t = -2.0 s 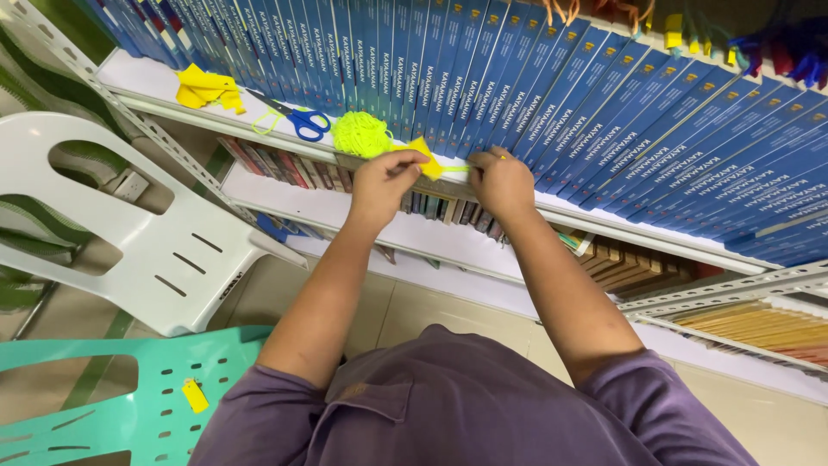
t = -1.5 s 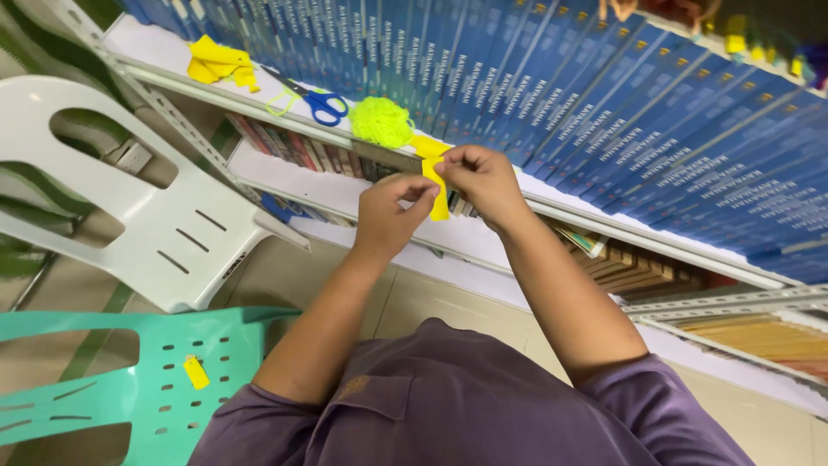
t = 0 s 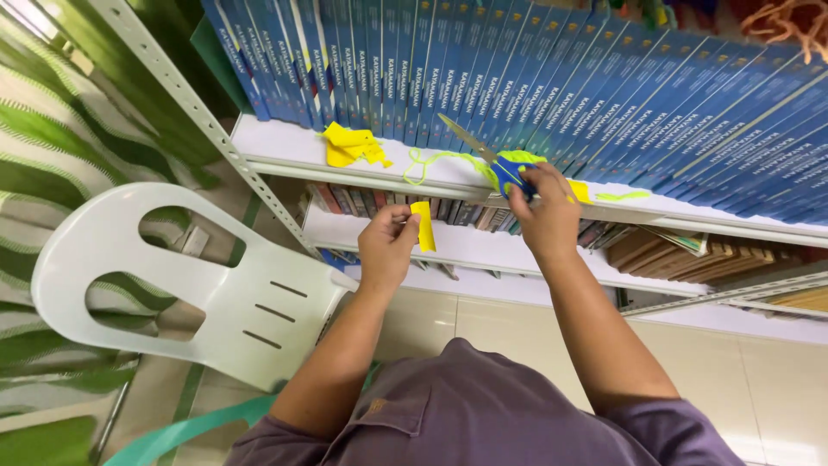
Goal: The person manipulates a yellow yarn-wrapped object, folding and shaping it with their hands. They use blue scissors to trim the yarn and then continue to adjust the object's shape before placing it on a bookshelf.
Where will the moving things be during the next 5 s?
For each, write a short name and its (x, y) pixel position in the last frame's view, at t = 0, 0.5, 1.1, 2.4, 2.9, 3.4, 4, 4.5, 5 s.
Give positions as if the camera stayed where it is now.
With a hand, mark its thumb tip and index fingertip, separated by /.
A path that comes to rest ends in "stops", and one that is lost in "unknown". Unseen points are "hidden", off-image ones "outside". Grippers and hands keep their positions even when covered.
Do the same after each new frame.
yellow fabric strip: (423, 225) (444, 223) (471, 218) (589, 278) (590, 273) (525, 263) (483, 213) (482, 202) (472, 217)
blue-handled scissors: (497, 163) (500, 259) (544, 284) (675, 314) (677, 314) (619, 284) (568, 250) (560, 251) (559, 260)
left hand: (417, 218)/(413, 213) (439, 214)/(436, 198) (463, 220)/(459, 206) (584, 284)/(586, 246) (583, 276)/(579, 242) (524, 238)/(531, 230) (481, 191)/(491, 171) (479, 207)/(490, 184) (472, 214)/(478, 207)
right hand: (512, 188)/(522, 174) (506, 284)/(502, 288) (595, 317)/(566, 339) (689, 352)/(719, 319) (688, 349)/(705, 318) (634, 319)/(658, 292) (587, 284)/(609, 264) (578, 282)/(602, 268) (577, 291)/(600, 276)

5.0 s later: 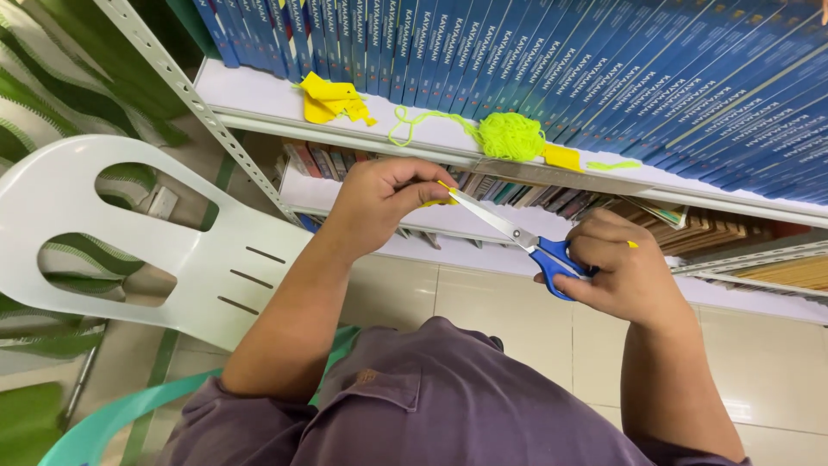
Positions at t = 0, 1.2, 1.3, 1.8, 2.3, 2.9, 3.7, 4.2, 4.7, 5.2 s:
yellow fabric strip: (441, 195) (452, 204) (461, 206) (471, 221) (442, 201) (437, 213) (445, 204) (434, 204) stops
blue-handled scissors: (533, 246) (571, 234) (578, 220) (509, 186) (500, 240) (512, 255) (527, 256) (518, 246) (513, 249) (521, 252)
left hand: (441, 192)/(449, 184) (445, 209)/(455, 186) (453, 217)/(465, 183) (466, 233)/(469, 203) (431, 200)/(428, 197) (432, 195)/(427, 191) (439, 196)/(422, 165) (430, 191)/(415, 162) stops
right hand: (551, 279)/(577, 263) (549, 287)/(561, 279) (544, 270)/(544, 250) (486, 223)/(493, 219) (494, 288)/(519, 257) (515, 293)/(560, 285) (536, 285)/(572, 278) (540, 275)/(568, 269) (540, 277)/(562, 270) (529, 278)/(572, 277)

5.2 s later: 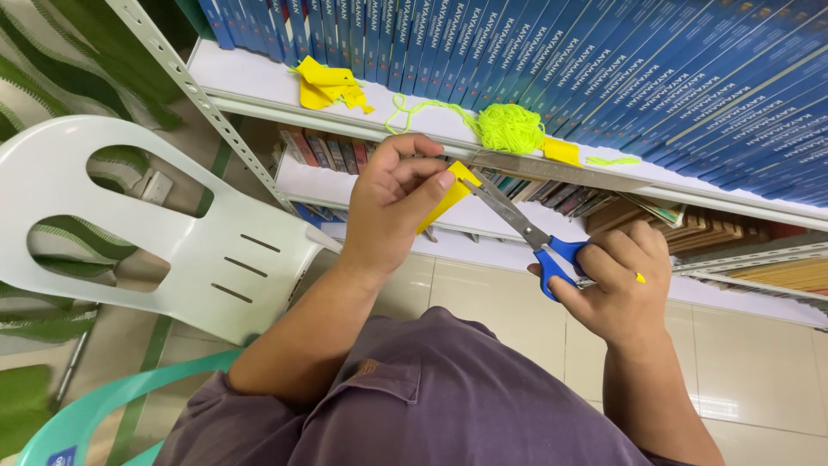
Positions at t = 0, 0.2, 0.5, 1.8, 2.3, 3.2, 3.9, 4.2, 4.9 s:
yellow fabric strip: (450, 194) (459, 192) (451, 209) (513, 209) (571, 220) (598, 203) (555, 147) (612, 170) (667, 201)
blue-handled scissors: (542, 245) (550, 223) (510, 157) (479, 134) stops
short neon green yarn piece: (612, 160) (612, 160) (612, 160) (612, 160) (605, 172) (633, 208) (676, 207) (692, 207) (706, 209)
short neon green yarn piece: hidden hidden hidden hidden hidden (665, 235) hidden hidden (775, 225)
left hand: (444, 179)/(435, 150) (445, 189)/(435, 159) (445, 210)/(435, 186) (514, 203)/(516, 196) (567, 217)/(566, 205) (613, 209)/(605, 202) (568, 155)/(557, 137) (622, 177)/(623, 152) (662, 213)/(653, 202)
right hand: (541, 271)/(586, 272) (546, 257)/(581, 257) (527, 181)/(540, 167) (643, 174)/(644, 168) (615, 180)/(615, 176) (634, 199)/(630, 197) (664, 212)/(661, 211) (679, 206)/(669, 196) (685, 212)/(702, 206)

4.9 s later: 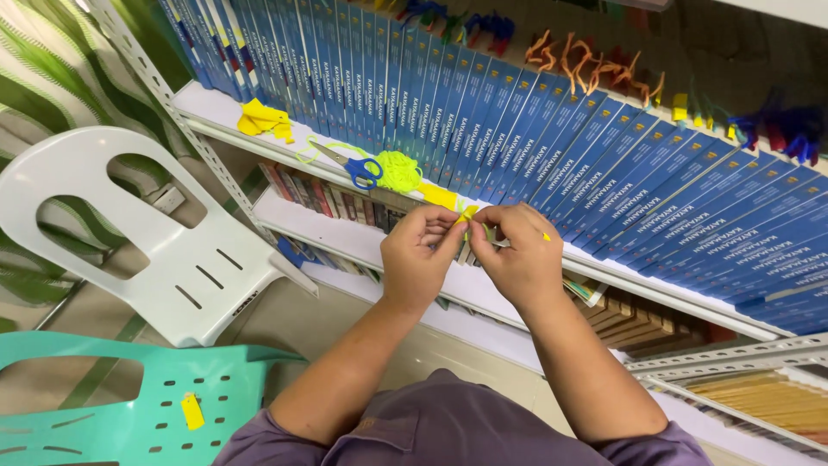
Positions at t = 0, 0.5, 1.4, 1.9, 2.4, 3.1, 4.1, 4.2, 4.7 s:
yellow fabric strip: (464, 217) (478, 243) (467, 257) (469, 250) (457, 276) (464, 278) (473, 253) stops
short neon green yarn piece: (470, 216) (483, 235) (482, 245) (468, 244) (461, 257) (463, 268) (473, 250) (477, 260) (481, 265)
left hand: (461, 227)/(454, 217) (481, 248)/(475, 236) (466, 237)/(470, 235) (456, 249)/(464, 235) (454, 266)/(447, 264) (448, 253)/(456, 267) (460, 255)/(475, 252) (464, 260)/(477, 252) (476, 276)/(479, 266)
right hand: (472, 224)/(481, 219) (491, 236)/(491, 221) (496, 254)/(496, 245) (500, 246)/(492, 235) (477, 268)/(471, 251) (480, 275)/(476, 267) (484, 268)/(478, 259) (487, 261)/(482, 247) (485, 268)/(491, 251)

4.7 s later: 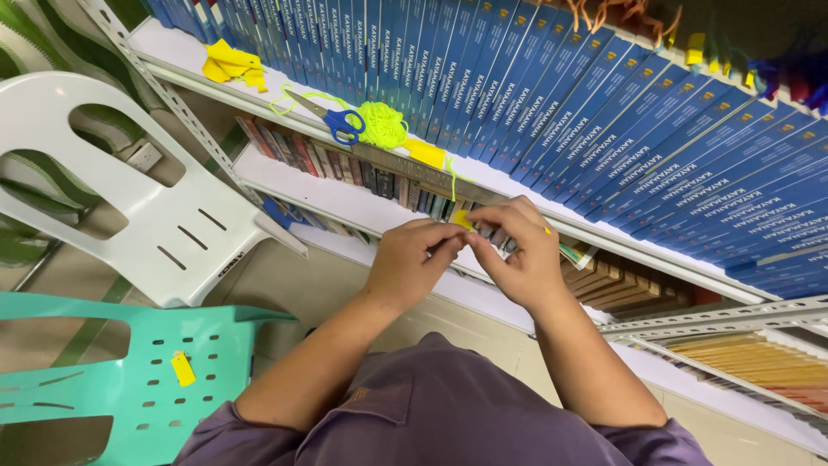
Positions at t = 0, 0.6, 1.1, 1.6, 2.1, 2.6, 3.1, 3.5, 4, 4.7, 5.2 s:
yellow fabric strip: (463, 220) (449, 272) (404, 236) (389, 244) (376, 251) (363, 257) (347, 246) (356, 220) (353, 239) (339, 242) (325, 271)
short neon green yarn piece: (467, 229) (434, 228) (408, 226) hidden hidden hidden (354, 234) (354, 223) (353, 231) (342, 235) (347, 237)
left hand: (462, 241)/(465, 231) (444, 242)/(440, 241) (400, 222)/(396, 220) (402, 235)/(394, 231) (354, 242)/(350, 236) (347, 247)/(340, 239) (350, 228)/(349, 223) (349, 229)/(352, 233) (342, 227)/(348, 225) (334, 218)/(343, 232) (341, 241)/(354, 247)
right hand: (471, 233)/(478, 214) (451, 247)/(450, 235) (459, 285)/(452, 272) (394, 265)/(397, 250) (380, 260)/(385, 243) (379, 254)/(382, 249) (382, 237)/(383, 226) (349, 240)/(349, 226) (362, 235)/(364, 232) (355, 255)/(348, 246) (360, 248)/(363, 246)

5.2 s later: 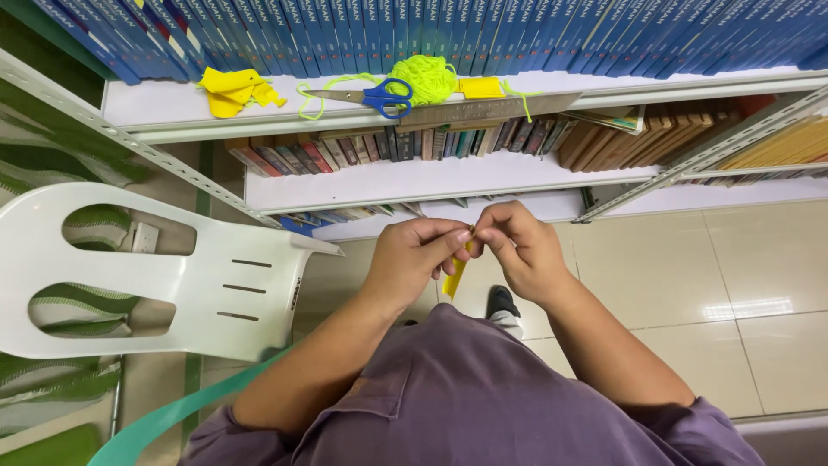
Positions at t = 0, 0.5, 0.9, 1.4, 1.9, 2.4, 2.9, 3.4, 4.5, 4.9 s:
yellow fabric strip: (455, 272) (484, 263) (470, 273) (468, 259) (436, 246) (449, 263) (459, 215) (458, 221) (309, 110) (297, 85)
short neon green yarn piece: (461, 227) (464, 227) (461, 238) (455, 221) (456, 217) (452, 216) (459, 206) (461, 198) hidden hidden
left hand: (461, 235)/(472, 234) (457, 236)/(459, 232) (455, 233)/(446, 232) (448, 221)/(451, 215) (441, 217)/(448, 215) (443, 221)/(446, 217) (425, 209)/(425, 204) (457, 225)/(440, 180) (318, 211)/(291, 193) (334, 158)/(296, 135)
right hand: (482, 233)/(482, 230) (475, 236)/(476, 219) (462, 234)/(461, 225) (463, 224)/(465, 213) (484, 225)/(465, 215) (458, 229)/(463, 212) (481, 210)/(486, 201) (478, 204)/(478, 199) (312, 104)/(310, 91) (318, 92)/(317, 85)

